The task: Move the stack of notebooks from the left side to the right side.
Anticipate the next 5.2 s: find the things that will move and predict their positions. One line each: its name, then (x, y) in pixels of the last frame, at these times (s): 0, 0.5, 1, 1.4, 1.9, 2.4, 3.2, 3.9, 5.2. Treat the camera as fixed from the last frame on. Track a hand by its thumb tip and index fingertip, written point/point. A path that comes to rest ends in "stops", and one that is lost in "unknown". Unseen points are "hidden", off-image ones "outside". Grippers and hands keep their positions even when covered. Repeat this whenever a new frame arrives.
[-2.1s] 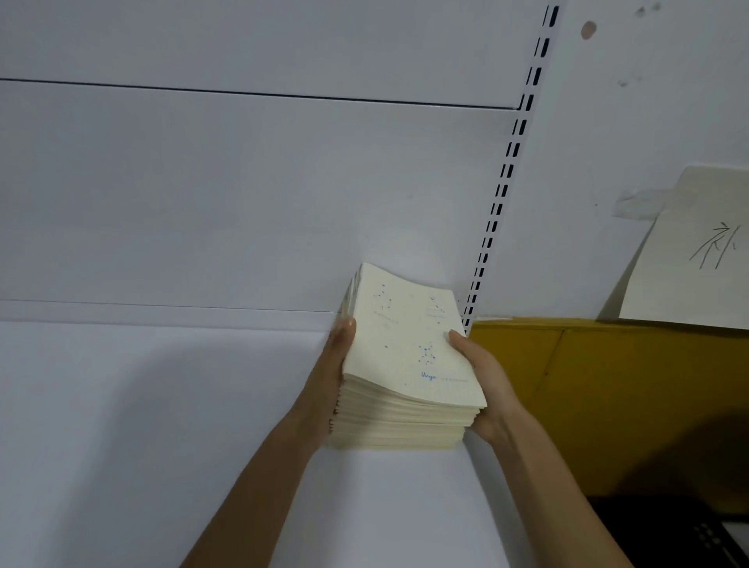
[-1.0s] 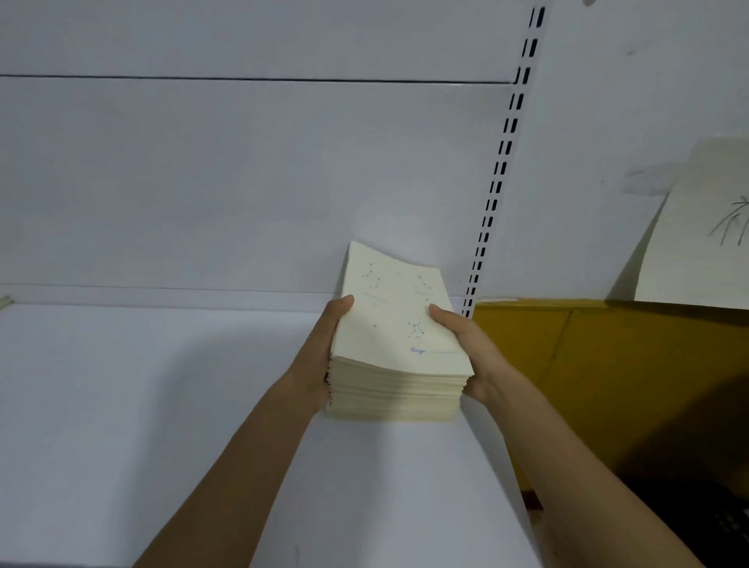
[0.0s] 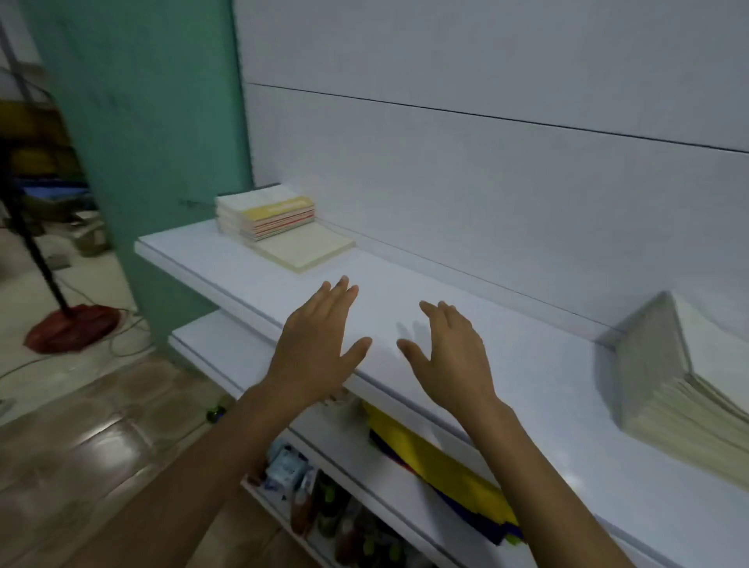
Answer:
cream constellation notebook: (303, 244) (303, 244) (303, 244) (311, 243) (291, 258) (265, 239) (266, 229) (256, 219) (307, 408)
cream constellation notebook: hidden hidden hidden hidden (229, 202) (229, 202) (242, 215) (194, 198) (108, 525)
left hand: (371, 332)/(355, 278) (196, 366)/(191, 317) (217, 282)/(219, 250) (241, 262)/(246, 252) (236, 222)/(247, 253) (214, 225)/(216, 218) (216, 221)/(217, 216) (213, 226)/(226, 222) (167, 508)/(208, 475)
right hand: (399, 334)/(423, 295) (235, 343)/(264, 305) (255, 250)/(279, 228) (256, 254)/(295, 236) (221, 249)/(268, 243) (253, 235)/(275, 228) (282, 229)/(289, 236) (194, 236)/(221, 234) outside

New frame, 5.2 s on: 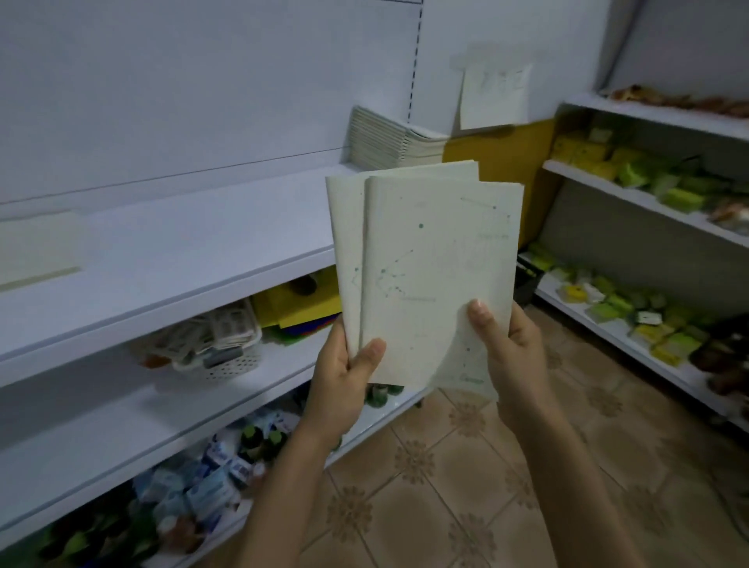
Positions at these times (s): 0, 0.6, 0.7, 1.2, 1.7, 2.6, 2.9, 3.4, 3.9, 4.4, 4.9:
cream constellation notebook: (348, 252) (418, 197) (426, 171) (428, 104) (395, 78) (393, 124) hidden hidden hidden hidden hidden
cream constellation notebook: (439, 285) (485, 222) (487, 196) (466, 132) (424, 105) (396, 134) (393, 134) (391, 123) stops
left hand: (385, 338)/(376, 307) (442, 245)/(438, 240) (447, 217)/(445, 215) (445, 140)/(428, 118) (423, 99)/(401, 88) (434, 115)/(386, 106) (432, 119)/(386, 102) (429, 108)/(399, 103) (385, 120)/(352, 104) (276, 245)/(200, 231) (126, 320)/(33, 314)
right hand: (474, 300)/(467, 287) (516, 231)/(506, 221) (516, 203)/(507, 195) (487, 136)/(484, 131) (444, 96)/(443, 92) (414, 122)/(406, 115) (413, 121)/(405, 115) (422, 107)/(415, 105) (401, 102)/(394, 86) (282, 215)/(257, 187) (106, 290)/(72, 254)

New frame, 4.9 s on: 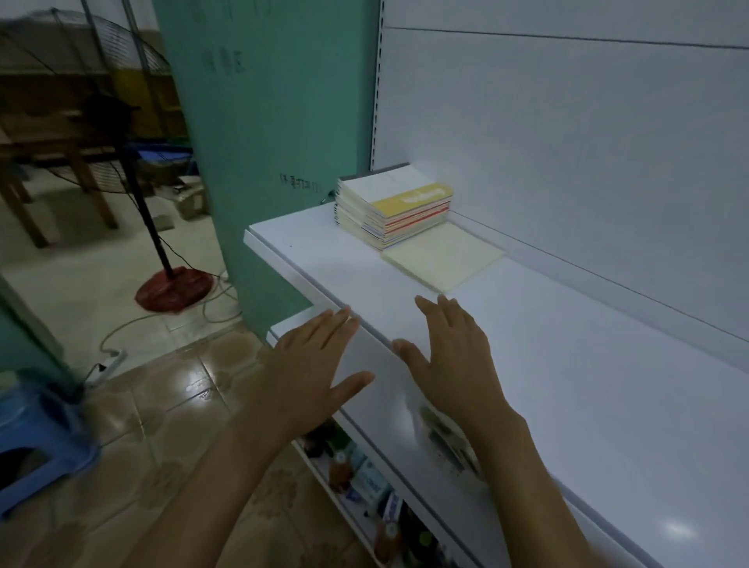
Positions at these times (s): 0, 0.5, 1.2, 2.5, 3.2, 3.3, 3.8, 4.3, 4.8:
cream constellation notebook: (444, 255) (444, 255) (442, 270) (393, 219) (399, 204) (398, 207) (401, 187) (511, 244) outside
cream constellation notebook: hidden hidden (394, 219) (422, 251) (378, 240) (374, 242) (356, 218) (428, 316) outside
left hand: (371, 370)/(358, 309) (374, 268)/(370, 241) (365, 243)/(375, 249) (331, 214)/(337, 203) (335, 222)/(333, 210) (335, 222)/(336, 211) (332, 222)/(333, 210) (359, 306)/(377, 287) outside
right hand: (397, 335)/(419, 292) (387, 272)/(427, 248) (407, 274)/(413, 269) (381, 267)/(408, 276) (340, 259)/(357, 245) (339, 265)/(359, 244) (324, 265)/(334, 261) (444, 393)/(466, 372) outside

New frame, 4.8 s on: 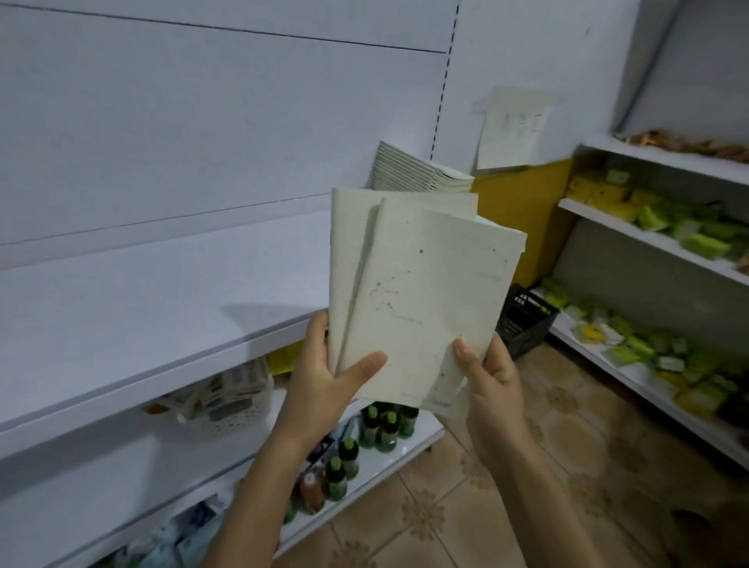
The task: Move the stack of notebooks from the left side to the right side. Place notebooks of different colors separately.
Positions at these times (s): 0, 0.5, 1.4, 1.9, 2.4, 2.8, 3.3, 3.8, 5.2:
cream constellation notebook: (351, 252) (442, 190) (432, 125) (414, 148) hidden hidden hidden hidden hidden
cream constellation notebook: (428, 302) (482, 241) (465, 151) (440, 163) (429, 165) (428, 163) (429, 163) (427, 155) (427, 155)
left hand: (384, 351)/(354, 309) (443, 251)/(440, 247) (453, 143)/(429, 136) (459, 160)/(426, 146) (447, 165)/(424, 147) (452, 169)/(427, 145) (456, 171)/(422, 145) (446, 161)/(422, 138) (130, 485)/(36, 461)
right hand: (459, 339)/(457, 316) (501, 274)/(500, 274) (483, 157)/(479, 150) (447, 170)/(442, 159) (441, 155)/(429, 166) (438, 156)/(425, 167) (443, 153)/(428, 168) (456, 139)/(452, 127) (125, 416)/(100, 356)

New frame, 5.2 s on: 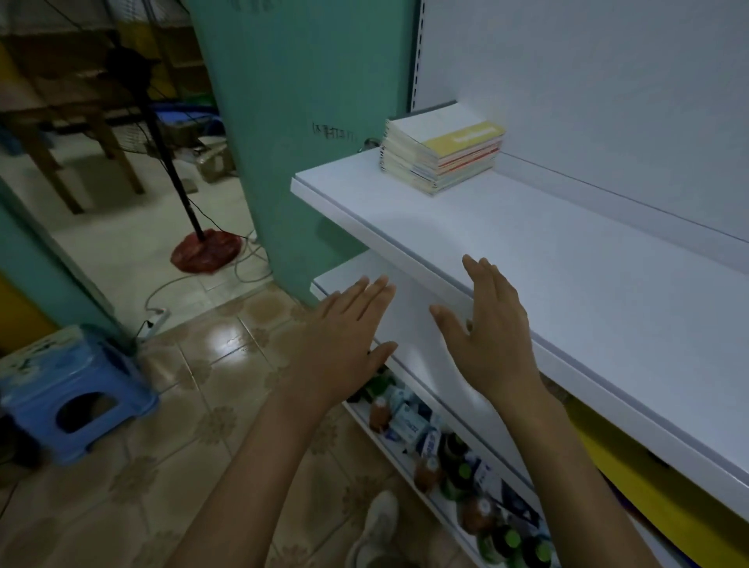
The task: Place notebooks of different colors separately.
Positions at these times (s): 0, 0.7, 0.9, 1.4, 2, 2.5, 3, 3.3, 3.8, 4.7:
white notebook with yellow stripe: (445, 129) (445, 129) (440, 138) (420, 158) (404, 126) (393, 124) (434, 133) (506, 185) (711, 286) (684, 286)
white notebook with blue stripe: hidden hidden (435, 107) (435, 107) (435, 107) (437, 130) (466, 116) (565, 207) outside outside
left hand: (397, 339)/(391, 277) (376, 184)/(381, 169) (378, 157)/(384, 167) (370, 165)/(375, 172) (350, 141)/(362, 153) (345, 136)/(357, 143) (379, 138)/(391, 142) (456, 188)/(472, 183) (675, 279)/(687, 243) (677, 325)/(682, 305)
right hand: (435, 302)/(467, 256) (395, 120)/(437, 106) (380, 138)/(425, 121) (346, 179)/(390, 139) (403, 145)/(442, 122) (409, 158)/(419, 138) (430, 150)/(447, 118) (516, 242)/(533, 206) outside outside

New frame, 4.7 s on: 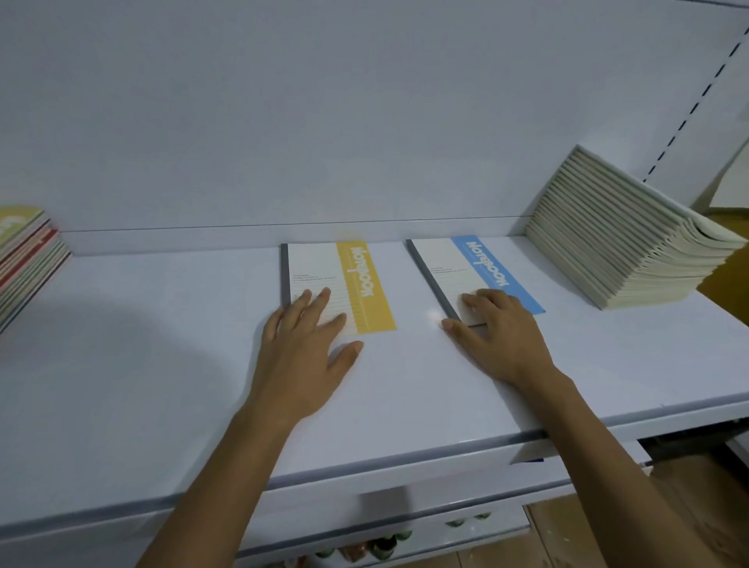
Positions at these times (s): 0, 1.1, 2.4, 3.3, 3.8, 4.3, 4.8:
white notebook with yellow stripe: (16, 223) (16, 223) (5, 309) (229, 319) (354, 329) (343, 297) (339, 293)
white notebook with yellow stripe: hidden hidden outside (61, 240) (340, 296) (322, 297) (320, 286)
left hand: (353, 338)/(345, 311) (97, 361)/(107, 334) outside (6, 365)/(13, 334) (238, 333)/(229, 322) (309, 310)/(288, 281) (322, 334)/(277, 265)
right hand: (447, 319)/(466, 296) (164, 371)/(171, 329) outside/(4, 274) (65, 382)/(48, 356) (335, 358)/(348, 333) (369, 299)/(378, 289) (319, 324)/(362, 282)

